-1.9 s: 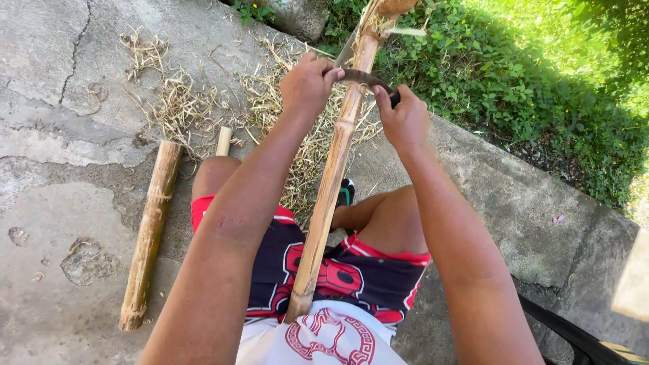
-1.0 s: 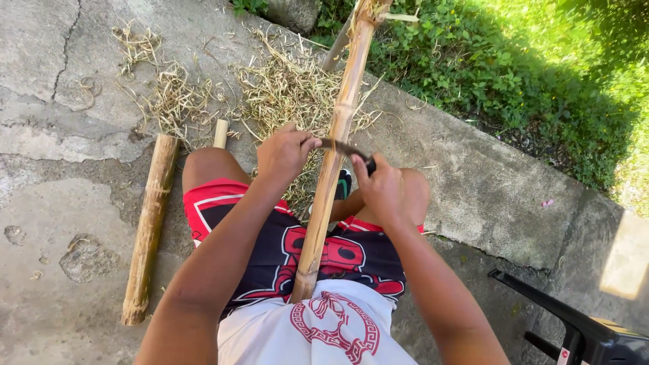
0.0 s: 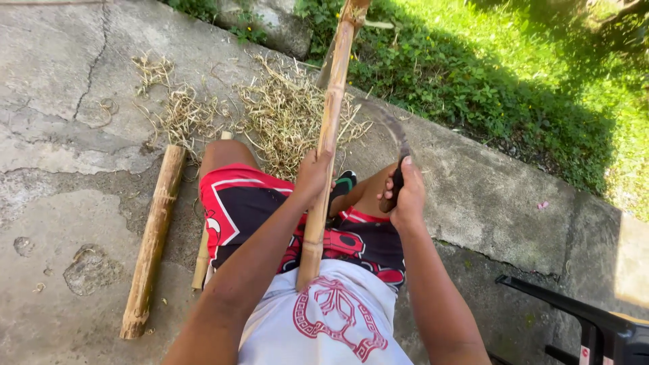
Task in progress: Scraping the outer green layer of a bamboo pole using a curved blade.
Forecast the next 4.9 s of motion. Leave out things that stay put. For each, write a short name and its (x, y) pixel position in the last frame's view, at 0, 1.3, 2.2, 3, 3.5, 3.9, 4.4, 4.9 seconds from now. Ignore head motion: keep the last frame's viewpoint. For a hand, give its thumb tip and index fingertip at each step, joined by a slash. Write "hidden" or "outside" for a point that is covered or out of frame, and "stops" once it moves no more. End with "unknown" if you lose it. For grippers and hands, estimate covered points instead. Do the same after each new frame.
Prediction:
curved blade with black handle: (401, 142) (357, 34) (352, 57) (343, 78) (337, 131) (334, 136) (336, 99) (325, 185)
left hand: (328, 148)/(329, 158) (327, 23)/(326, 32) (321, 53)/(322, 64) (315, 72)/(315, 79) (305, 123)/(305, 123) (302, 134)/(302, 141) (309, 93)/(310, 101) (293, 179)/(294, 181)
right hand: (410, 159)/(395, 173) (360, 40)/(373, 59) (357, 62)/(368, 80) (350, 82)/(366, 97) (343, 138)/(357, 150) (343, 139)/(360, 148) (344, 104)/(359, 122) (333, 189)/(345, 197)

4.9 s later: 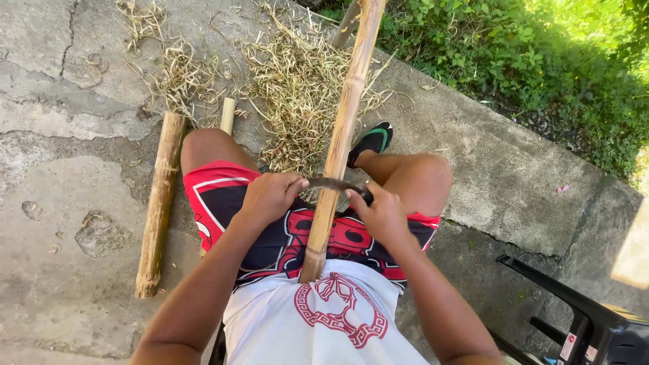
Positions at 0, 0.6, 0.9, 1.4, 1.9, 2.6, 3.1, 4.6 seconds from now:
curved blade with black handle: (340, 186) (363, 89) (358, 130) (367, 137) (386, 3) (370, 72) (380, 29) outside
left hand: (305, 177)/(306, 178) (331, 83)/(329, 88) (324, 124)/(324, 124) (330, 132)/(330, 133) outside (336, 62)/(333, 75) (347, 20)/(346, 33) outside/(346, 7)
right hand: (348, 192)/(360, 199) (369, 98)/(388, 113) (366, 141)/(382, 153) (377, 146)/(390, 157) (396, 8)/(411, 33) (380, 79)/(392, 100) (389, 35)/(407, 60) outside/(408, 20)

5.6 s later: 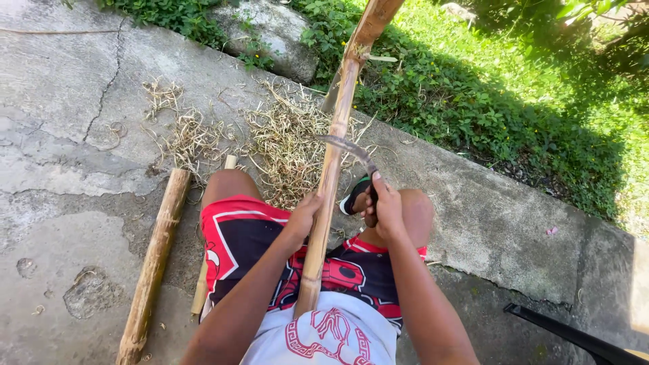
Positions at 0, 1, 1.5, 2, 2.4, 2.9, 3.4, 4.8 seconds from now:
curved blade with black handle: (361, 155) (358, 106) (358, 69) (355, 105) (350, 132) (359, 71) (353, 95) (358, 91)
left hand: (321, 195)/(315, 185) (338, 87)/(325, 67) (338, 53)/(331, 60) (334, 87)/(326, 97) (328, 121)/(318, 126) (341, 51)/(334, 55) (335, 75)/(329, 77) (342, 72)/(336, 72)
right hand: (377, 175)/(369, 192) (365, 112)/(366, 133) (364, 76)/(371, 98) (361, 115)/(365, 135) (357, 139)/(361, 155) (366, 78)/(366, 98) (358, 105)/(360, 123) (363, 102)/(357, 115)

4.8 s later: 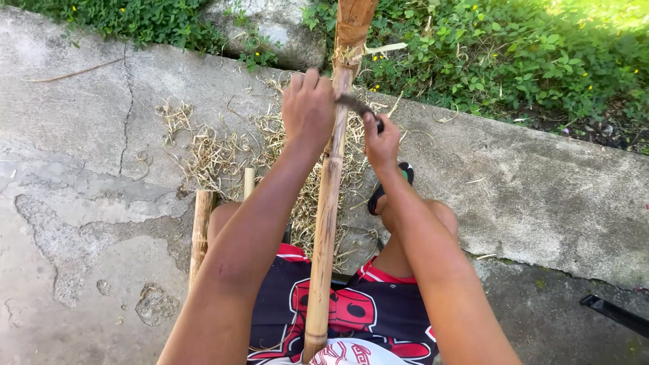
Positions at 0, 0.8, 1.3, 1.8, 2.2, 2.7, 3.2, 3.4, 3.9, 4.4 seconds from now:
curved blade with black handle: (358, 106) (356, 79) (351, 126) (336, 232) (352, 162) (352, 185) (346, 260) (350, 196) (355, 176) (350, 188)
left hand: (333, 92)/(325, 93) (326, 74)/(316, 82) (320, 122)/(307, 128) (301, 234)/(296, 238) (320, 157)/(312, 161) (320, 182)/(313, 180) (313, 267)/(306, 271) (316, 196)/(310, 199) (323, 169)/(313, 172) (315, 186)/(309, 190)
right hand: (366, 118)/(365, 129) (361, 87)/(384, 102) (357, 134)/(378, 148) (351, 234)/(368, 241) (361, 169)/(375, 180) (360, 193)/(372, 199) (359, 262)/(371, 268) (361, 201)/(368, 203) (363, 181)/(373, 193) (360, 195)/(378, 203)

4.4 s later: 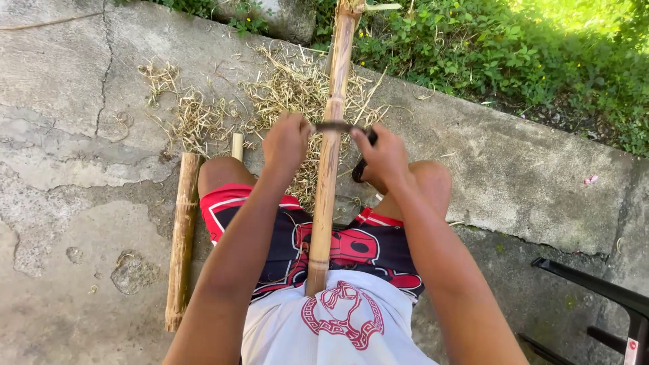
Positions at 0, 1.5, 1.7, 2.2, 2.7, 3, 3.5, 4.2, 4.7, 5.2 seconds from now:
curved blade with black handle: (343, 128) (349, 17) (348, 34) (344, 91) (354, 21) (356, 33) (344, 137) (406, 91) (352, 69) (359, 19)
left hand: (310, 125)/(304, 130) (320, 14)/(312, 21) (319, 30)/(309, 39) (311, 97)/(304, 103) (326, 18)/(316, 23) (327, 26)/(314, 28) (315, 141)/(303, 146) (336, 148)/(323, 156) (328, 77)/(313, 50) (332, 0)/(320, 9)
right hand: (352, 134)/(368, 146) (358, 22)/(374, 42) (358, 39)/(371, 59) (353, 93)/(363, 107) (363, 24)/(378, 41) (363, 39)/(377, 57) (355, 138)/(359, 152) (416, 114)/(397, 130) (366, 82)/(369, 105) (366, 26)/(376, 49)

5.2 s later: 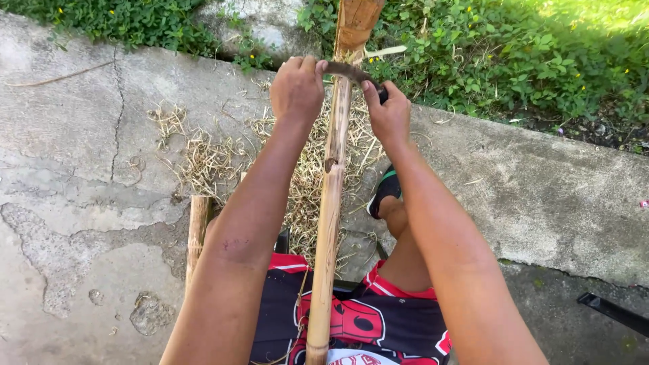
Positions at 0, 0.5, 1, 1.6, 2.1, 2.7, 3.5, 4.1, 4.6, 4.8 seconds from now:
curved blade with black handle: (356, 75) (357, 110) (349, 151) (355, 80) (355, 125) (363, 90) (355, 126) (353, 90) (348, 141) (342, 155)
left hand: (324, 60)/(312, 65) (322, 101)/(311, 111) (314, 158)/(305, 170) (324, 70)/(312, 70) (323, 118)/(307, 124) (337, 78)/(321, 76) (320, 131)/(308, 137) (320, 87)/(307, 95) (316, 143)/(303, 152) (312, 161)/(301, 169)
right hand: (364, 83)/(377, 103) (364, 120)/(376, 138) (364, 151)/(375, 165) (362, 89)/(372, 105) (361, 135)/(369, 151) (371, 99)/(372, 117) (363, 135)/(377, 148) (362, 97)/(383, 112) (358, 145)/(379, 158) (353, 157)/(379, 170)

